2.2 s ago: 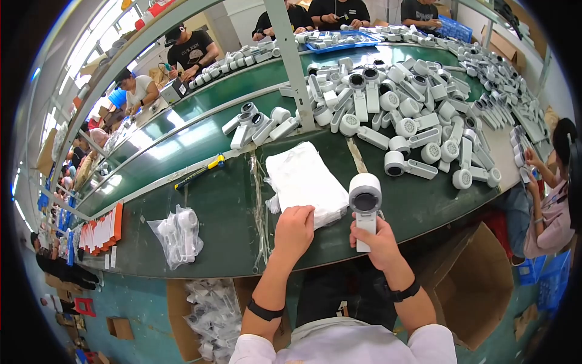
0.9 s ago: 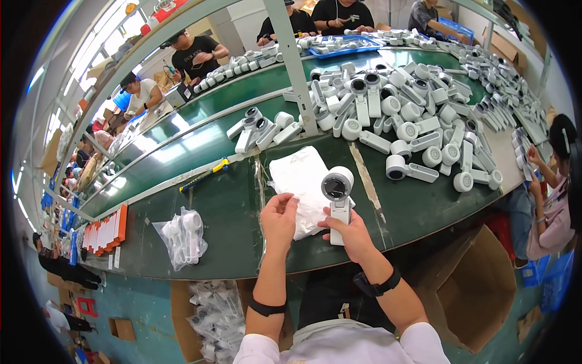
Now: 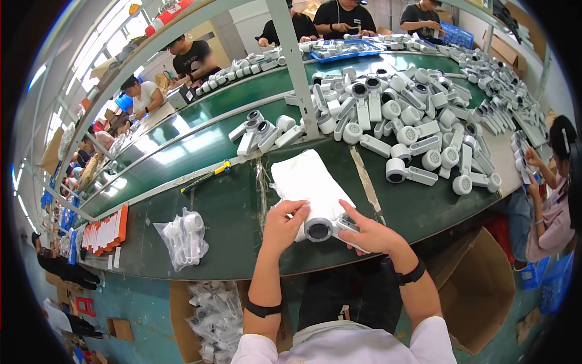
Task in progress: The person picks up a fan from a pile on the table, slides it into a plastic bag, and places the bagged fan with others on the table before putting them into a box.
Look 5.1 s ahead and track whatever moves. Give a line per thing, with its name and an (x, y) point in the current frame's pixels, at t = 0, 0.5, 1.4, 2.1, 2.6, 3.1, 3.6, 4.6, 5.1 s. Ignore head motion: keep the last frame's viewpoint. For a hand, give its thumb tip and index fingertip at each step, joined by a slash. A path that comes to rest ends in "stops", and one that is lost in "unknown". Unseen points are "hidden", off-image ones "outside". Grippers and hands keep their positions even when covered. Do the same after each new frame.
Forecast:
white handheld fan: (333, 230) (328, 211) (318, 206) (270, 204) (212, 226) stops
clear plastic bag: (311, 193) (313, 197) (318, 208) (275, 202) (215, 229) stops
white handheld fan: (409, 173) (409, 173) (409, 173) (409, 173) (409, 173) (409, 173) (409, 173) (321, 210) (322, 199)
clear plastic bag: hidden hidden hidden (330, 198) (333, 204) (318, 224) (292, 228) (301, 224) (299, 230)
left hand: (306, 208)/(305, 203) (321, 216)/(322, 209) (313, 226)/(314, 213) (275, 218)/(279, 205) (213, 243)/(196, 235) (313, 263)/(303, 240) (265, 242)/(265, 236) (298, 242)/(302, 225) (293, 236)/(286, 219)
right hand: (341, 236)/(344, 204) (337, 225)/(349, 204) (324, 217)/(326, 201) (319, 216)/(322, 211) (341, 217)/(344, 211) (308, 248)/(307, 232) (355, 226)/(353, 209) (318, 238)/(328, 207) (317, 221)/(325, 202)

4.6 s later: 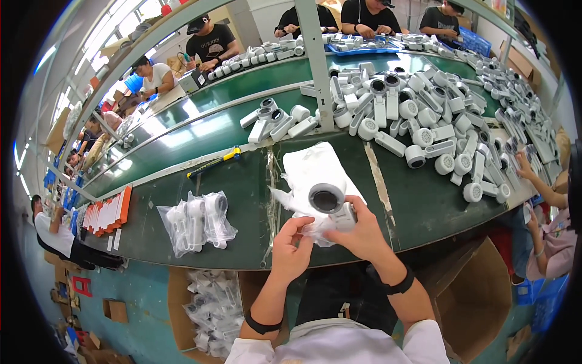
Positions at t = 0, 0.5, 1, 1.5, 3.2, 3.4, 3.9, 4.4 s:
white handheld fan: (334, 206) (336, 194) (349, 243) (330, 244) (270, 211) (261, 211) (257, 214) (262, 210)
clear plastic bag: (311, 218) (309, 223) (312, 229) (319, 223) (275, 210) (268, 208) stops
left hand: (306, 237)/(312, 219) (302, 230)/(296, 211) (297, 224)/(295, 216) (307, 230)/(309, 221) (265, 223)/(280, 221) (259, 223)/(269, 217) (255, 225)/(262, 219) (270, 226)/(268, 213)
right hand: (328, 233)/(340, 202) (328, 216)/(337, 198) (353, 258)/(353, 225) (338, 254)/(334, 222) (316, 240)/(316, 237) (308, 243)/(314, 228) (302, 245)/(302, 241) (288, 240)/(292, 233)

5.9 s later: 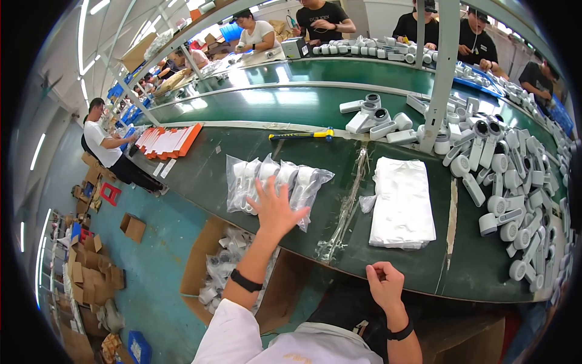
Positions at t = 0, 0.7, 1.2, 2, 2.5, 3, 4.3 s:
white handheld fan: (284, 181) (275, 180) (275, 179) (278, 179) (234, 192) hidden hidden
clear plastic bag: (284, 184) (275, 182) (275, 181) (278, 181) (235, 192) hidden hidden
white handheld fan: (302, 189) (293, 185) (293, 183) (299, 182) (259, 193) (208, 262) hidden
clear plastic bag: (306, 192) (297, 187) (297, 186) (303, 185) (265, 195) (209, 262) hidden
bunch of bagged white fans: (253, 182) (248, 179) (248, 179) (246, 177) (204, 194) (193, 275) hidden
left hand: (304, 210)/(284, 189) (279, 203)/(262, 185) (278, 203)/(262, 186) (282, 203)/(265, 190) (246, 217)/(225, 208) (219, 277)/(201, 281) (317, 216)/(315, 212)

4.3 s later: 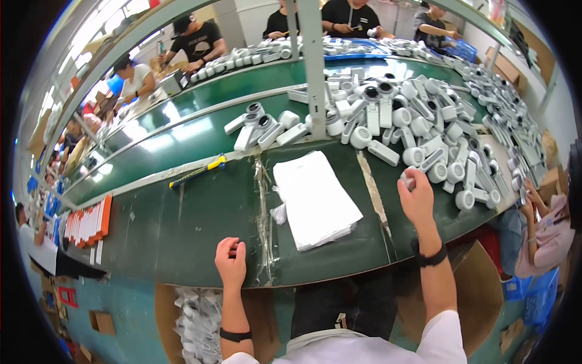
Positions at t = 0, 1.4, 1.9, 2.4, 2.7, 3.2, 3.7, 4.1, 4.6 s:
white handheld fan: (416, 173) (369, 221) (348, 256) (336, 236) (334, 226) (329, 213) (283, 227) (233, 225) (195, 230)
clear plastic bag: (316, 198) (312, 197) (315, 196) (314, 196) (318, 202) (325, 217) (281, 225) (240, 224) (195, 228)
left hand: (241, 244)/(237, 241) (316, 218)/(316, 211) (314, 214)/(314, 206) (311, 217)/(314, 212) (323, 226)/(327, 220) (313, 243)/(302, 223) (292, 252)/(294, 231) (241, 247)/(234, 234) (204, 251)/(186, 243)
right hand: (404, 182)/(406, 175) (363, 231)/(368, 220) (353, 258)/(352, 236) (344, 244)/(338, 212) (337, 236)/(339, 211) (333, 221)/(334, 207) (326, 224)/(326, 217) (305, 262)/(302, 256) (347, 229)/(346, 224)

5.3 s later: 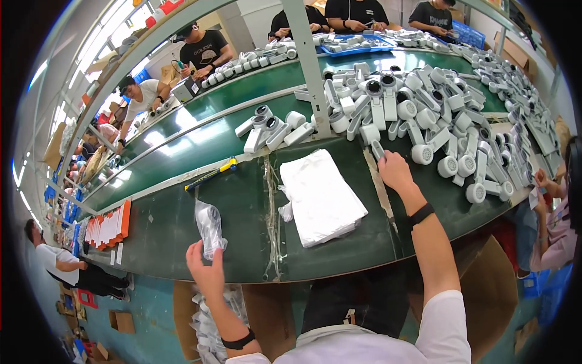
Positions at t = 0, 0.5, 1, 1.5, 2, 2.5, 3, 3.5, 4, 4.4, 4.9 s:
white handheld fan: (375, 144) (398, 202) (386, 220) (386, 224) (387, 225) (383, 217) (382, 208) (397, 207) (381, 273) (366, 253) (378, 212)
clear plastic bag: (322, 197) (322, 197) (322, 197) (325, 195) (327, 195) (330, 200) (342, 214) (342, 214) (358, 217) (331, 227) (361, 228)
left hand: (217, 250)/(205, 245) (343, 226)/(338, 223) (339, 216)/(340, 207) (344, 206)/(344, 200) (346, 204)/(347, 200) (345, 202)/(346, 195) (339, 222)/(331, 212) (329, 222)/(330, 220) (353, 231)/(354, 228) (344, 243)/(345, 239) (378, 269)/(376, 265)
right hand: (383, 160)/(386, 157) (393, 223)/(389, 197) (384, 248)/(381, 218) (383, 252)/(380, 223) (382, 252)/(381, 224) (366, 236)/(377, 213) (360, 225)/(374, 206) (376, 227)/(390, 207) (390, 287)/(392, 236) (374, 257)/(367, 235) (377, 222)/(383, 206)

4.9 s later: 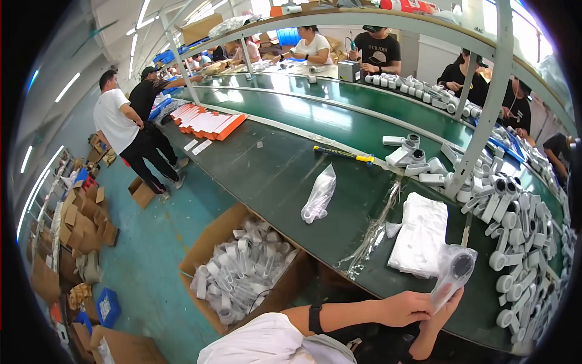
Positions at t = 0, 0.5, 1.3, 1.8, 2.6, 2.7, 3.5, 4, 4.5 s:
white handheld fan: (452, 278) (438, 274) (422, 256) (434, 269) (432, 277) (435, 276) (377, 246) (287, 189) (319, 191)
clear plastic bag: (451, 277) (438, 273) (426, 259) (435, 270) (435, 272) (438, 272) (379, 246) (287, 188) (319, 189)
left hand: (425, 318)/(427, 314) (422, 291)/(429, 277) (405, 275)/(417, 265) (409, 281)/(414, 264) (403, 287)/(406, 286) (400, 283)/(403, 280) (372, 264)/(374, 250) (286, 204)/(276, 191) (320, 213)/(318, 202)
right hand: (445, 284)/(454, 277) (433, 281)/(438, 277) (426, 292)/(428, 283) (447, 303)/(449, 276) (431, 289)/(426, 277) (429, 290)/(427, 276) (393, 281)/(395, 281) (391, 285)/(390, 286) (407, 287)/(407, 285)

